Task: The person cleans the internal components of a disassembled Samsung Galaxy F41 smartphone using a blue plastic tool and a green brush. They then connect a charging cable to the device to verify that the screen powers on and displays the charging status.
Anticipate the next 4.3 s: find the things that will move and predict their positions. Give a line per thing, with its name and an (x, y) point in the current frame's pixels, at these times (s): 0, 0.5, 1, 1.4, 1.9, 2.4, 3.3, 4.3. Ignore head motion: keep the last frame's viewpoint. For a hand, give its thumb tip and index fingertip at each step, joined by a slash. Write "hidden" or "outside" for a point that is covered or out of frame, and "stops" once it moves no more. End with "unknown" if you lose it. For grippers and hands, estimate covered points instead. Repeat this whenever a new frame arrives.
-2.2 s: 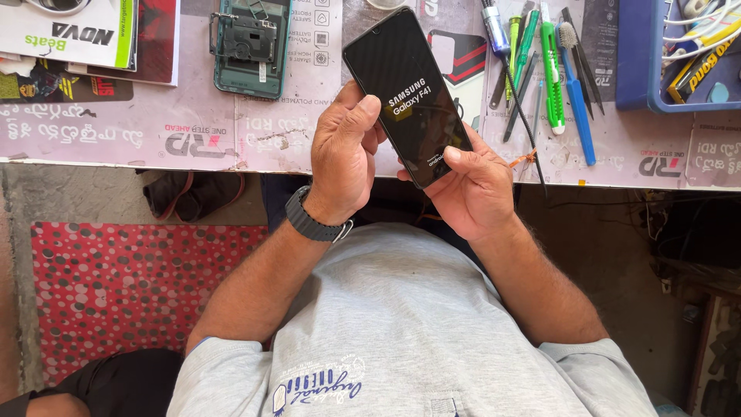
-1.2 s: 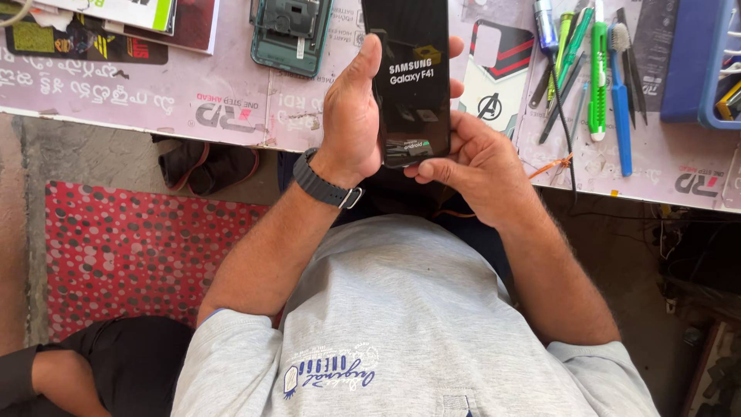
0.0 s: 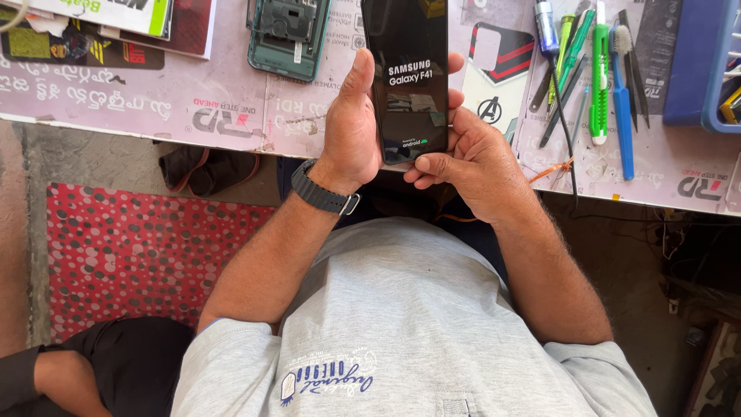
Samsung smartphone with open back: (409, 76) (411, 82) (412, 82) (408, 73) (408, 74) (412, 78) (418, 79) (388, 109)
left hand: (354, 56)/(433, 47) (356, 58)/(433, 55) (357, 60)/(433, 55) (354, 53)/(434, 50) (354, 56)/(434, 48) (360, 56)/(436, 50) (369, 55)/(440, 50) (329, 73)/(425, 55)
right hand: (419, 153)/(418, 124) (420, 153)/(421, 126) (420, 152)/(421, 126) (419, 152)/(419, 124) (420, 154)/(419, 125) (428, 140)/(420, 126) (442, 132)/(426, 118) (405, 187)/(435, 155)

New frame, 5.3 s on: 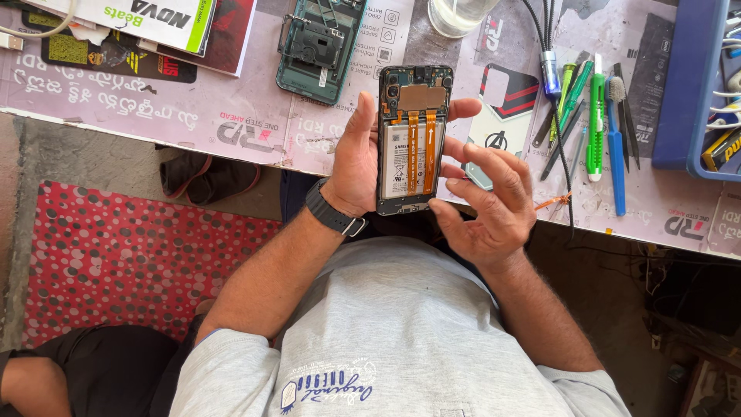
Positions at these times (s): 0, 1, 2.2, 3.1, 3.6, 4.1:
Samsung smartphone with open back: (413, 139) (439, 97) (421, 114) (401, 112) (403, 112) (405, 107)
black multi-head charging cable with blue LED hub: (550, 73) (550, 73) (550, 73) (550, 73) (557, 103) hidden
left hand: (354, 94)/(447, 96) (412, 108)/(397, 47) (351, 69)/(462, 66) (347, 61)/(431, 61) stops
right hand: (423, 201)/(448, 183) (463, 168)/(470, 130) (379, 227)/(458, 98) (570, 72)/(594, 42) (543, 38)/(569, 9) (634, 35)/(638, 30)

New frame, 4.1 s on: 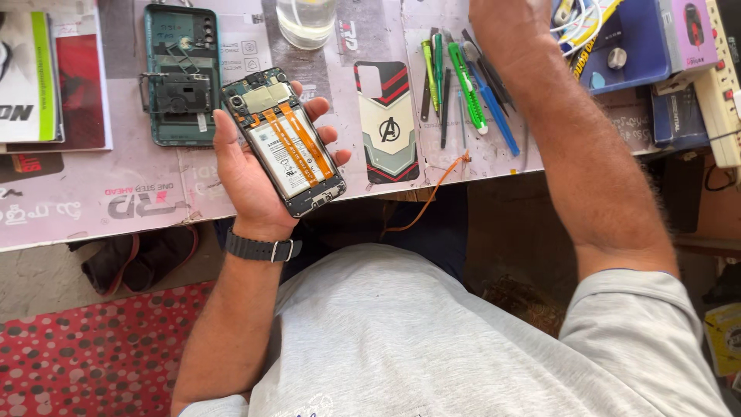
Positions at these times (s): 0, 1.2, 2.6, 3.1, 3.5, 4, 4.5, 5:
Samsung smartphone with open back: (284, 141) (274, 149) (281, 149) (278, 160) (301, 144) (323, 129) stops
left hand: (208, 114)/(294, 87) (198, 120)/(280, 94) (225, 126)/(282, 99) (214, 131)/(282, 108) (260, 139)/(265, 99) (288, 149)/(272, 101) stops
right hand: (481, 15)/(483, 9) (332, 134)/(346, 131) (297, 234)/(299, 201) (298, 229)/(293, 216) (332, 193)/(330, 155) (352, 175)/(342, 148) (369, 182)/(338, 147) (371, 184)/(338, 144)

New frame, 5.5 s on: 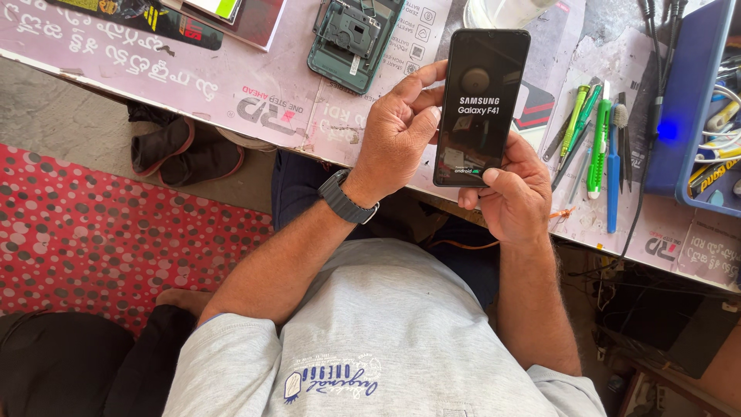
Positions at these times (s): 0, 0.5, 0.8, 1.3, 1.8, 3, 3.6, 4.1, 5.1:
Samsung smartphone with open back: (479, 108) (480, 108) (482, 109) (477, 119) (477, 121) (480, 109) (450, 142) (441, 137) (441, 135)
left hand: (438, 109)/(454, 63) (437, 112)/(452, 61) (436, 115)/(453, 62) (434, 114)/(448, 74) (433, 116)/(446, 79) (443, 123)/(448, 67) (448, 153)/(481, 130) (441, 145)/(461, 131) (434, 111)/(471, 103)
right hand: (490, 174)/(478, 130) (488, 172)/(480, 131) (490, 174)/(480, 129) (490, 182)/(479, 133) (491, 185)/(478, 136) (472, 179)/(480, 131) (474, 167)/(489, 141) (472, 151)/(484, 132) (659, 139)/(663, 142)

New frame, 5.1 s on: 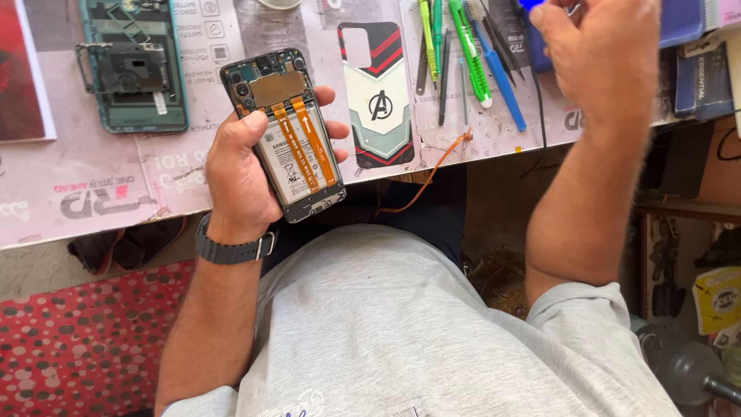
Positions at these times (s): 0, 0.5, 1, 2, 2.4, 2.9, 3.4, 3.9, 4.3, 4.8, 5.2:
Samsung smartphone with open back: (284, 134) (284, 135) (286, 135) (301, 140) (322, 128) (300, 122) (304, 125) (307, 122) (308, 121) (302, 131) (308, 127)
green utility knife: (470, 51) (470, 51) (470, 51) (484, 56) (507, 28) (314, 156) (317, 156) (331, 151) (337, 146) (409, 74) (420, 91)
left hand: (254, 117)/(301, 81) (260, 119)/(304, 84) (259, 119)/(306, 87) (273, 117)/(327, 93) (277, 95)/(337, 75) (263, 108)/(303, 67) (263, 115)/(305, 65) (266, 112)/(310, 64) (267, 110)/(309, 63) (267, 116)/(302, 73) (266, 117)/(281, 69)
right hand: (539, 7)/(546, 8) (492, 82)/(491, 69) (547, 53)/(541, 43) (496, 63)/(505, 42) (526, 56)/(534, 26) (351, 173)/(344, 145) (343, 171)/(337, 141) (356, 162)/(343, 142) (359, 157)/(348, 140) (411, 92)/(422, 72) (325, 167)/(327, 123)

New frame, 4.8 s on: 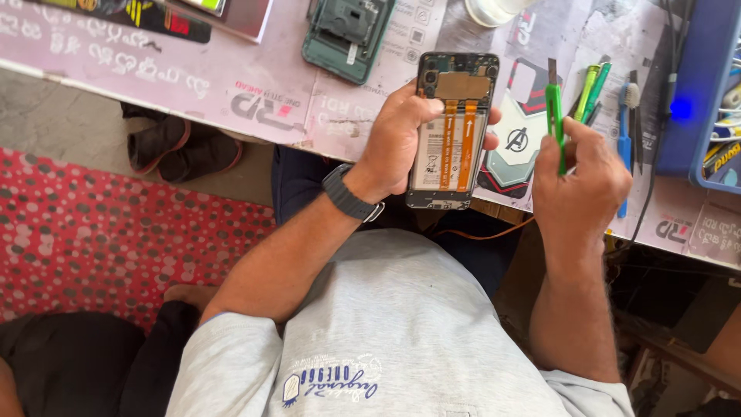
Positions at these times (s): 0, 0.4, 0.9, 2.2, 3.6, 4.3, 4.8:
Samsung smartphone with open back: (452, 130) (463, 129) (439, 179) (442, 224) (448, 205) stops
green utility knife: (556, 125) (562, 144) stops
left hand: (434, 105)/(478, 85) (438, 105)/(467, 74) (412, 153)/(432, 111) (422, 212)/(433, 185) (426, 203)/(448, 161) (431, 197)/(441, 178) (429, 197)/(439, 173)
right hand: (544, 140)/(566, 128) (461, 168)/(475, 133) (444, 209)/(451, 176) (435, 213)/(441, 195) (443, 195)/(454, 181) stops

